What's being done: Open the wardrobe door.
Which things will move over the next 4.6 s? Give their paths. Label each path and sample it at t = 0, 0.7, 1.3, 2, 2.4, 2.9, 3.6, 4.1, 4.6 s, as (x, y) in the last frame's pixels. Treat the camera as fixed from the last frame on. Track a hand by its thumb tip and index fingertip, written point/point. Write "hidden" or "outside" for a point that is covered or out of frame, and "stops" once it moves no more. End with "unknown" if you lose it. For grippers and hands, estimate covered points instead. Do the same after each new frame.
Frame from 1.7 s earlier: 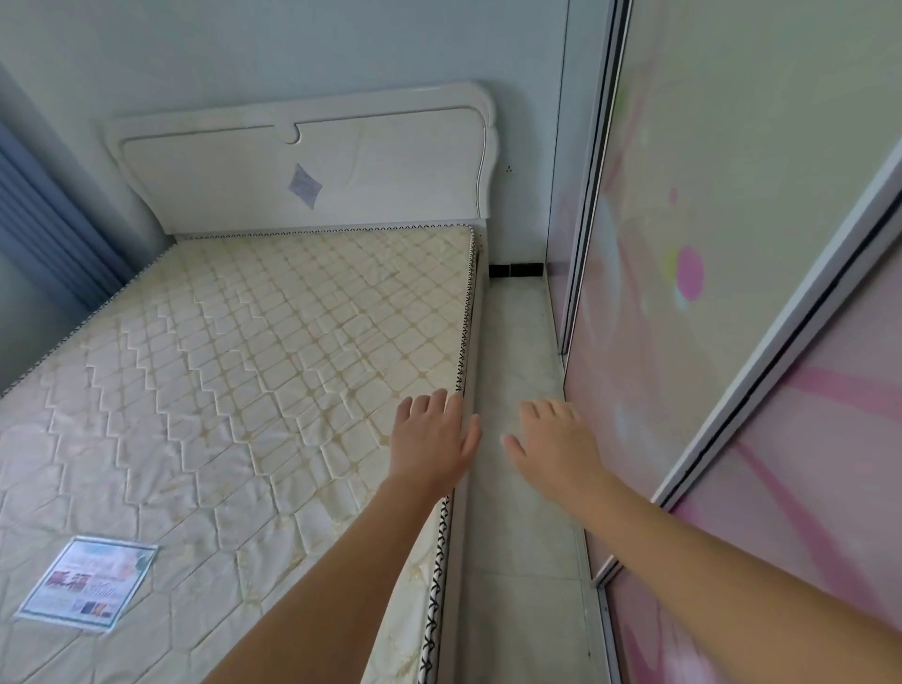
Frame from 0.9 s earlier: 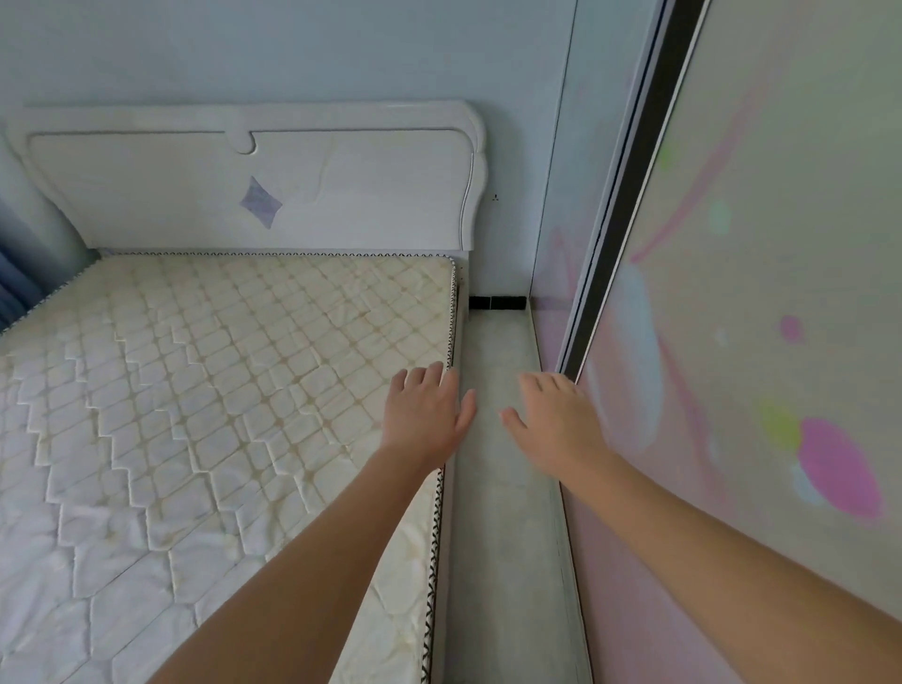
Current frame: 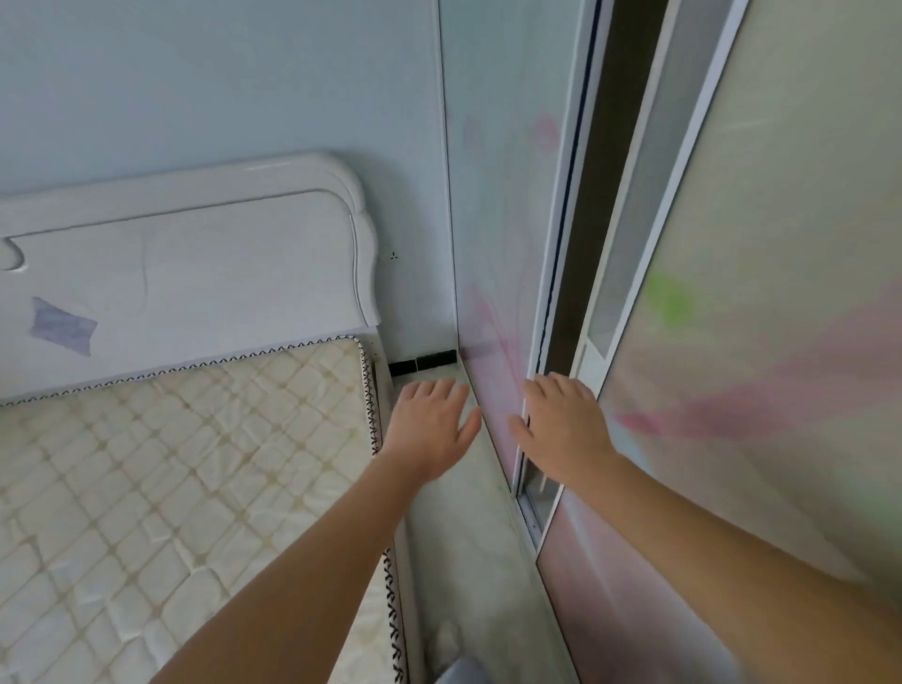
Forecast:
green and pink sliding wardrobe door: (761, 381) (761, 381) (879, 523) (888, 528) (802, 520) (846, 546) (836, 520) outside outside
left hand: (474, 409)/(458, 401) (520, 351)/(536, 334) (531, 347)/(552, 324) (595, 391)/(628, 372) (614, 389)/(643, 381) (614, 423)/(635, 421) (640, 428)/(659, 435) (740, 558)/(775, 569) (817, 652)/(867, 675)
right hand: (513, 412)/(527, 397) (544, 350)/(566, 343) (581, 392)/(593, 393) (593, 409)/(602, 414) (605, 385)/(631, 379) (607, 430)/(620, 445) (654, 457)/(683, 518) (780, 641)/outside outside

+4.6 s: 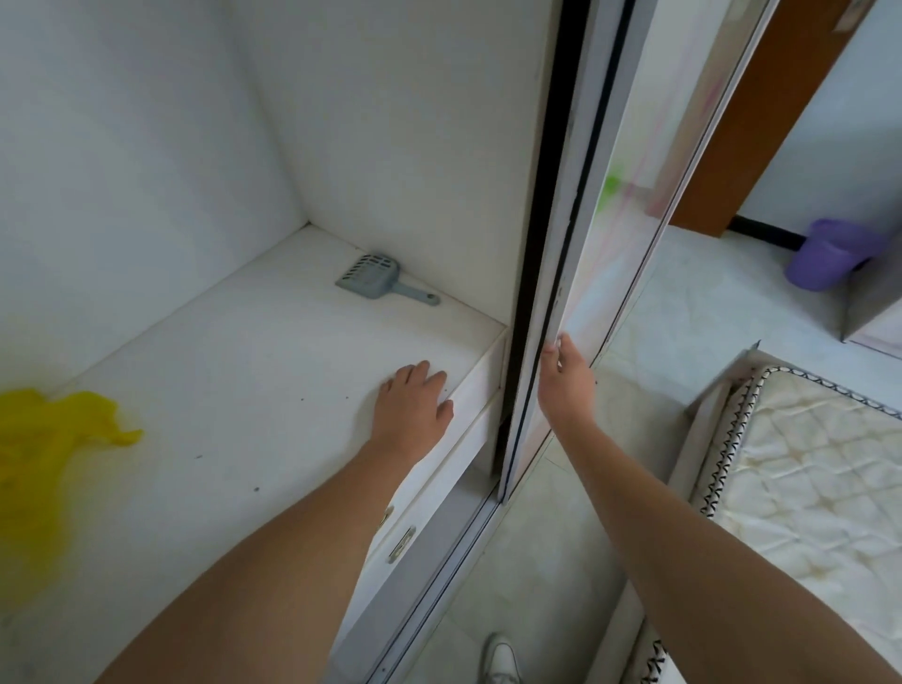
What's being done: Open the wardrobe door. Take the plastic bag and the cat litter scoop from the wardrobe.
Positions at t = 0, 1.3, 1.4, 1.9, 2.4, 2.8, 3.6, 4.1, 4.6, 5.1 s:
green and pink sliding wardrobe door: (634, 219) (658, 201) (660, 201) (545, 271) stops
left hand: (445, 402)/(438, 379) (453, 389)/(447, 364) (452, 395)/(444, 373) (407, 428)/(392, 409) (291, 511)/(281, 507) (238, 508)/(229, 504) (165, 616)/(121, 608) (204, 597)/(166, 592) (98, 615)/(66, 613) (91, 510)/(77, 510)
right hand: (556, 346)/(555, 347) (578, 317)/(575, 319) (568, 323)/(574, 323) (480, 399)/(494, 363) (347, 494)/(357, 445) (301, 486)/(305, 443) (254, 550)/(225, 499) (268, 519)/(238, 467) (193, 521)/(172, 470) (165, 463)/(160, 420)

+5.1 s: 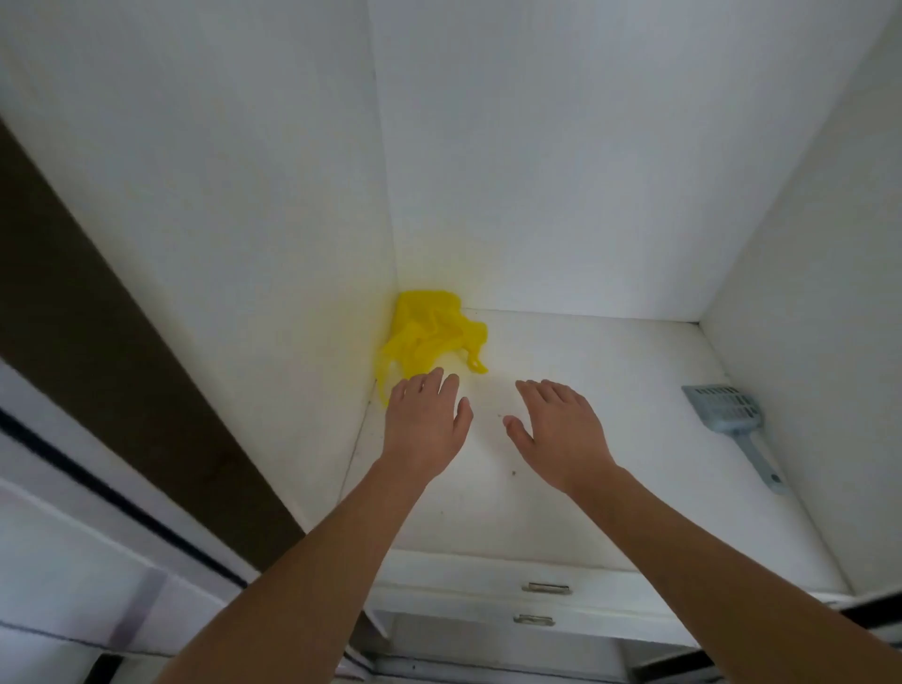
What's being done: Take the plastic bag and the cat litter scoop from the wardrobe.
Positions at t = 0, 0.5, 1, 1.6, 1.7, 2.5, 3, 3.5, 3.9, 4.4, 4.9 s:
gray-blue cat litter scoop: (731, 419) (731, 419) (731, 419) (723, 413) (722, 413) (670, 428) (670, 424) (663, 419) (566, 376) (525, 377) (522, 373)
left hand: (460, 400)/(447, 390) (606, 406)/(591, 397) (637, 467)/(623, 441) (635, 469)/(618, 446) (636, 469)/(618, 447) (641, 463)/(628, 432) (640, 463)/(627, 432) (631, 469)/(612, 433) (534, 424)/(512, 394) (469, 377)/(467, 366) (430, 333)/(414, 318)
right hand: (510, 414)/(523, 385) (667, 419)/(686, 398) (713, 461)/(733, 440) (719, 457)/(744, 440) (723, 459)/(737, 439) (714, 462)/(719, 457) (708, 458)/(715, 457) (697, 449)/(700, 452) (597, 403)/(601, 400) (556, 400)/(559, 399) (548, 393)/(551, 391)

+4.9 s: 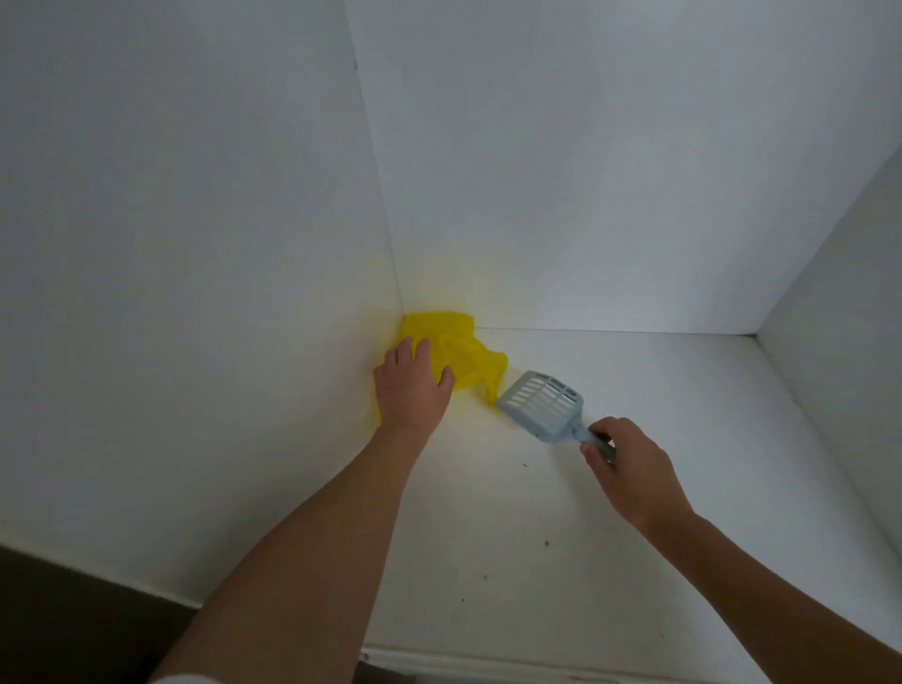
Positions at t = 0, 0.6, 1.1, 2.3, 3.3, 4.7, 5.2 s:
yellow plastic bag: (444, 355) (468, 376) (497, 389) (514, 430) (535, 487) (686, 538) outside
gray-blue cat litter scoop: (551, 412) (570, 420) (592, 418) (653, 454) (676, 493) outside outside
left hand: (442, 370)/(422, 350) (472, 387)/(434, 351) (512, 376)/(453, 366) (498, 431)/(491, 402) (551, 512)/(531, 476) (715, 568)/(698, 540) outside
right hand: (587, 444)/(589, 440) (604, 457)/(606, 453) (626, 459)/(628, 454) (689, 496)/(691, 490) (721, 536)/(724, 525) outside outside

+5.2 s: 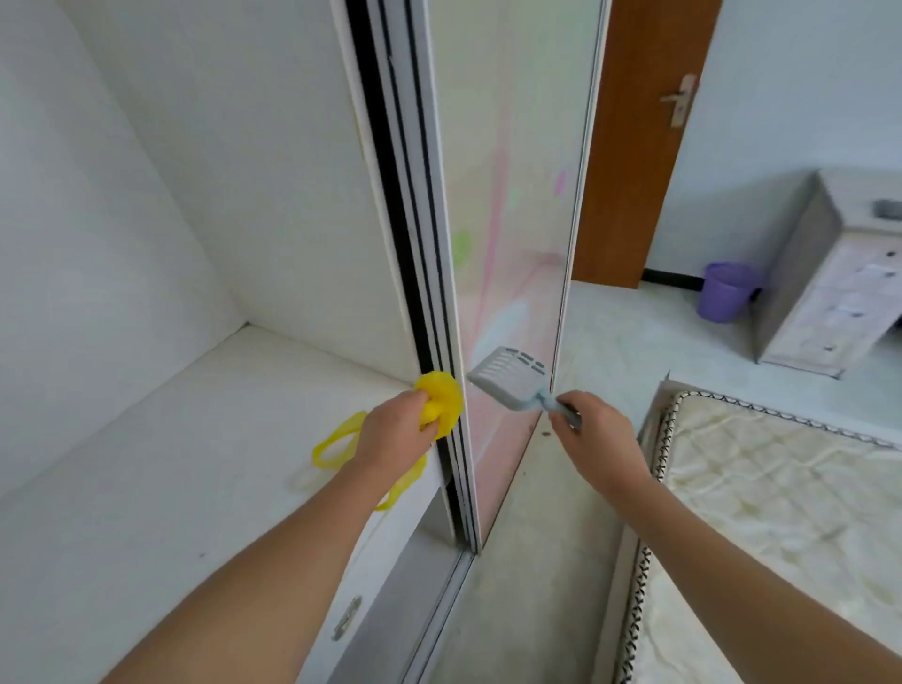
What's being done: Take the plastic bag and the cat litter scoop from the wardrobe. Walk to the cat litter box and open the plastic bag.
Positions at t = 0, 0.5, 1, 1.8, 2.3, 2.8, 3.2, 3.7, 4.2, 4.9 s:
yellow plastic bag: (423, 419) (521, 358) (575, 330) (615, 247) (642, 220) (681, 199) (723, 184) (752, 173) (809, 161) outside
gray-blue cat litter scoop: (519, 384) (599, 349) (692, 348) (689, 250) (697, 221) (722, 209) (781, 186) (806, 179) (856, 171) outside
left hand: (436, 417)/(420, 416) (532, 360)/(520, 357) (586, 334)/(572, 330) (624, 248)/(610, 248) (649, 221)/(638, 220) (686, 200)/(679, 198) (726, 187)/(721, 183) (755, 176)/(748, 172) (813, 163)/(805, 162) outside
right hand: (555, 417)/(557, 412) (625, 385)/(628, 380) (714, 382)/(717, 383) (710, 270)/(714, 271) (718, 235)/(722, 236) (739, 221)/(743, 220) (796, 200)/(800, 199) (814, 189)/(816, 190) (856, 181)/(861, 182) outside

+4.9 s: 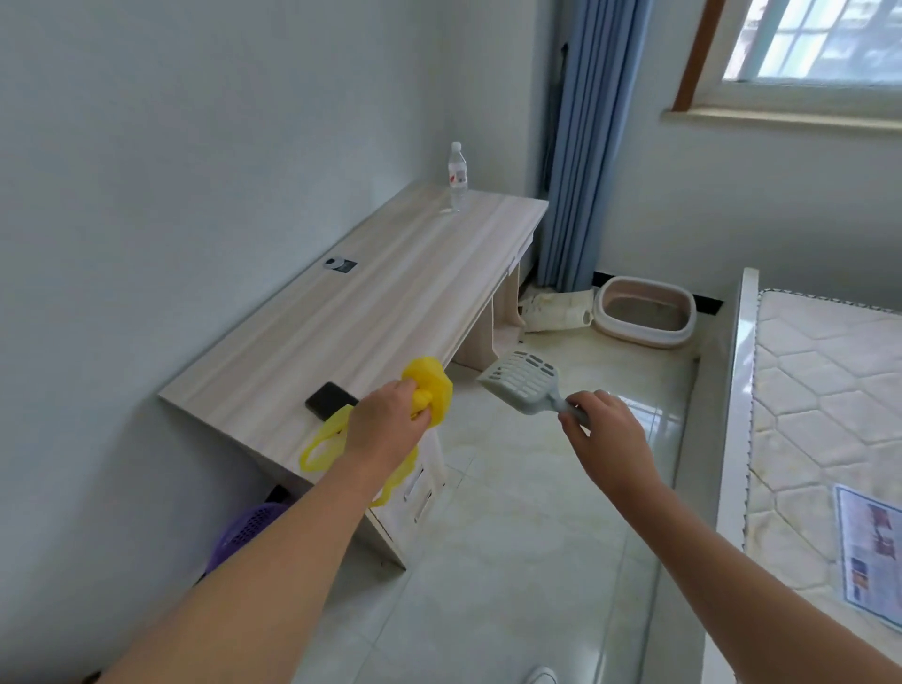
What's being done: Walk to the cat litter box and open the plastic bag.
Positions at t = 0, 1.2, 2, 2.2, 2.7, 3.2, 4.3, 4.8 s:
yellow plastic bag: (417, 402) (609, 222) (636, 183) (635, 181) (622, 242) (622, 286) (621, 291) (621, 294)
gray-blue cat litter scoop: (530, 386) (690, 236) (694, 184) (691, 181) (661, 250) (652, 292) (657, 290) (651, 304)
left hand: (427, 403)/(407, 409) (612, 226)/(600, 224) (639, 185)/(629, 184) (638, 184)/(628, 183) (624, 243)/(618, 243) (624, 287)/(620, 286) (623, 290)/(621, 289) (622, 294)/(618, 294)
right hand: (566, 417)/(569, 412) (706, 256)/(709, 259) (712, 198)/(714, 199) (707, 194)/(709, 195) (670, 260)/(670, 261) (659, 303)/(660, 304) (664, 298)/(664, 300) (658, 310)/(656, 314)

